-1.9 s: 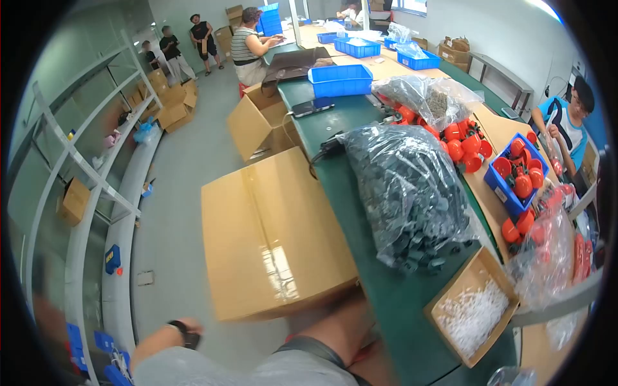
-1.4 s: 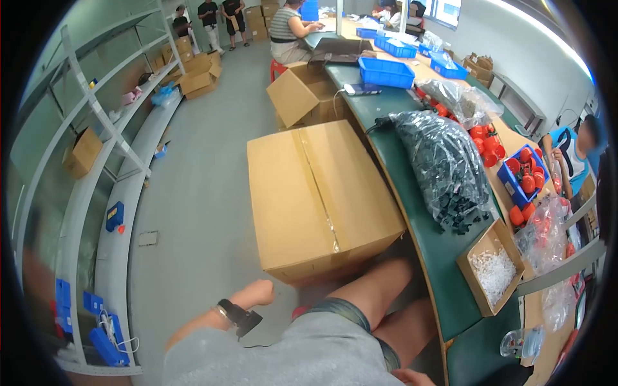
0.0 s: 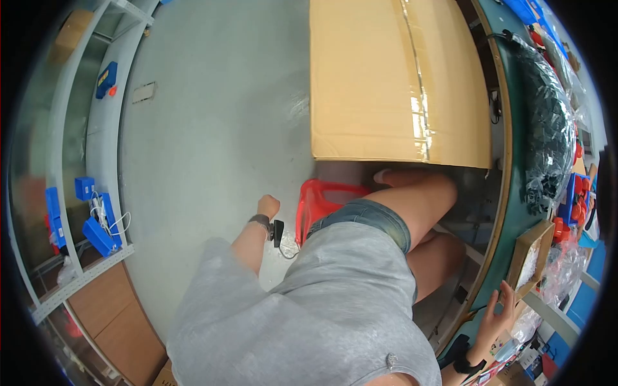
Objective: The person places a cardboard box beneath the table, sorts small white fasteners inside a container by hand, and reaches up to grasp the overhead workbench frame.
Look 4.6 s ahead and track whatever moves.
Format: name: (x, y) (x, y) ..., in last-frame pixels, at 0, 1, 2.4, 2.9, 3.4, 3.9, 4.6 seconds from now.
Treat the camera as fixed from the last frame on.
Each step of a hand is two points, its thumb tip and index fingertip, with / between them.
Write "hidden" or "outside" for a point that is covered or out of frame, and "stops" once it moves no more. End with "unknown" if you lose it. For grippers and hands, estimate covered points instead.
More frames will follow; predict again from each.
left hand: (275, 202)/(275, 203) (260, 179)/(253, 178) (264, 170)/(257, 176) (277, 165)/(272, 166) (251, 155)/(264, 115) (401, 272)/(434, 251) (435, 282)/(434, 280)
right hand: (500, 294)/(506, 285) (311, 156)/(329, 106) (336, 188)/(365, 131) (298, 149)/(328, 100) (313, 143)/(322, 104) (429, 271)/(449, 252) (464, 321)/(470, 322)

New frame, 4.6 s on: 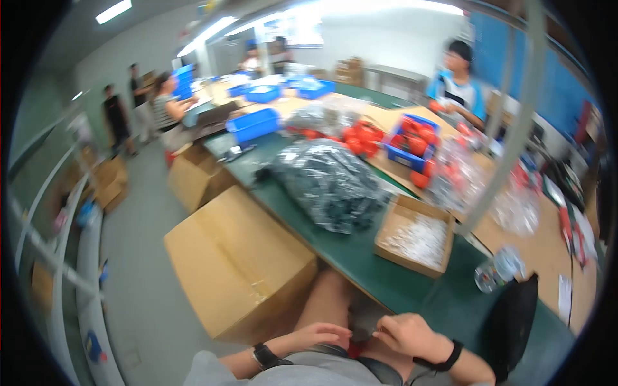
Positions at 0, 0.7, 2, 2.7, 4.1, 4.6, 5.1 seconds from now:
left hand: (335, 340)/(345, 338) (330, 334)/(329, 335) (391, 281)/(388, 277) (400, 247)/(395, 249) stops
right hand: (376, 335)/(385, 329) (431, 239)/(436, 233) (421, 250)/(424, 250) (421, 252)/(421, 248) (420, 255)/(420, 253) stops

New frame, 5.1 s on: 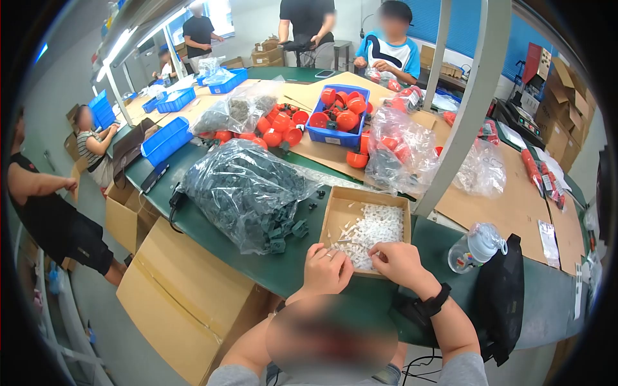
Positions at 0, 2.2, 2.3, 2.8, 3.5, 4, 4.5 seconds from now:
left hand: (346, 258)/(342, 264) (345, 262)/(341, 265) (344, 262)/(341, 265) (345, 263)/(340, 267) (340, 259)/(339, 258) (335, 253)/(335, 249) (335, 253)/(335, 250)

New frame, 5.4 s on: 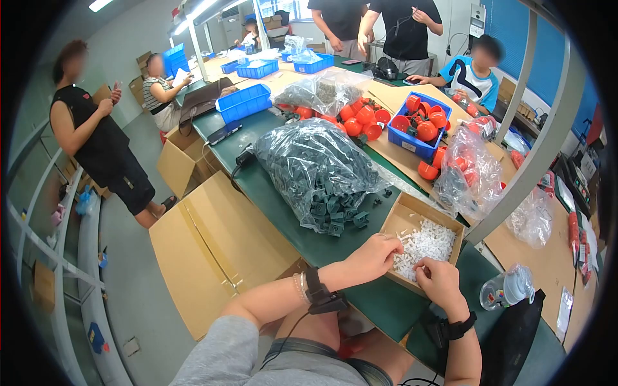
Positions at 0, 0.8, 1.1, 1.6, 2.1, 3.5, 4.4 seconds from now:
small dark green plastic clip: hidden (389, 264) (389, 266) (369, 250) (345, 233) stops
small white plastic fastener: hidden (420, 273) (425, 272) (430, 267) stops
left hand: (393, 256)/(398, 253) (395, 262)/(401, 259) (391, 266)/(398, 262) (366, 240)/(373, 238) (328, 222)/(329, 198) (231, 247)/(216, 239) unknown
right hand: (419, 271)/(418, 270) (418, 275)/(416, 274) (419, 272)/(419, 270) (422, 264)/(420, 258) stops

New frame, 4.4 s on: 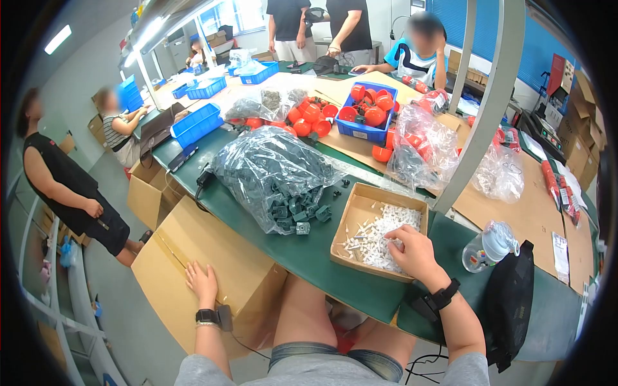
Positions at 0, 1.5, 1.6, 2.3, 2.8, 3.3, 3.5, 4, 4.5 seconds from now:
right hand: (391, 246)/(388, 240) (488, 204)/(480, 202) (488, 203)/(479, 202) (480, 196)/(472, 200) (475, 197)/(468, 202) (472, 200)/(466, 205) (472, 200)/(466, 206) (349, 298)/(345, 299) (341, 350)/(341, 339)

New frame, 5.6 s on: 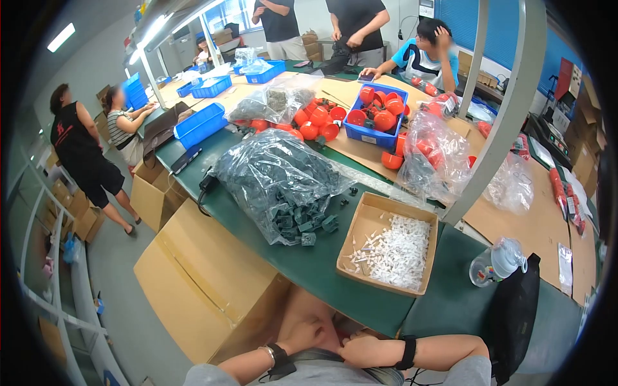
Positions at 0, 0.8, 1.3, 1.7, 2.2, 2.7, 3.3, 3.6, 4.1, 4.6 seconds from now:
left hand: (323, 333)/(323, 327) (321, 333)/(323, 327) (235, 258)/(237, 257) (205, 241)/(202, 241) (220, 244)/(217, 244) (234, 250)/(234, 252) (246, 247)/(248, 248) (248, 246)/(250, 247) (229, 247)/(228, 246) (228, 250)/(227, 249)
right hand: (349, 362)/(350, 351) (344, 365)/(344, 354) (379, 302)/(380, 313) (475, 223)/(474, 240) (491, 226)/(492, 243) (494, 234)/(493, 250) (500, 228)/(496, 251) (507, 222)/(502, 243) (537, 213)/(533, 230) (532, 211)/(528, 229)

